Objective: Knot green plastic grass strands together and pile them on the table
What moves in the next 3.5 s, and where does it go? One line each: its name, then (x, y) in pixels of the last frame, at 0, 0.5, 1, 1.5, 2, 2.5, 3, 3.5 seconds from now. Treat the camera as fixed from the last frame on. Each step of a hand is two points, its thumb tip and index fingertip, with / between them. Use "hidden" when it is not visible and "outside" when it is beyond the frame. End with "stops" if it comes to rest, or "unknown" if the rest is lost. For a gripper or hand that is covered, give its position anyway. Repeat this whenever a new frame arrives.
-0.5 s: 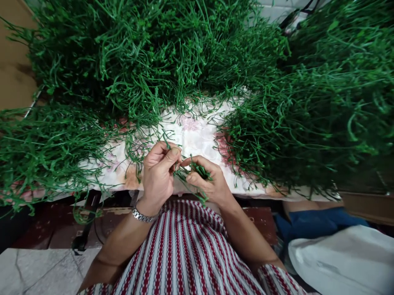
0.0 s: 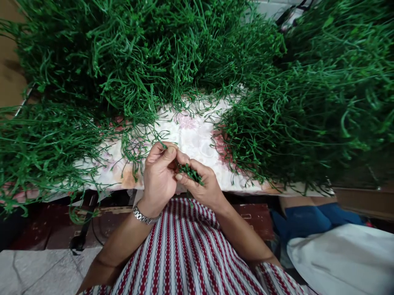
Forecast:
knotted bunch of green plastic grass: (190, 173) (191, 177) (311, 135) outside hidden hidden hidden hidden
loose green plastic grass strands: (163, 147) (158, 148) (158, 150) (168, 155) (169, 161) (184, 171) (178, 174) (182, 174)
left hand: (177, 146)/(174, 151) (172, 146)/(166, 150) (153, 149)/(149, 151) (167, 158)/(165, 158) (175, 166)/(173, 167) (198, 201)/(201, 211) (188, 193)/(195, 202) (190, 191)/(199, 200)

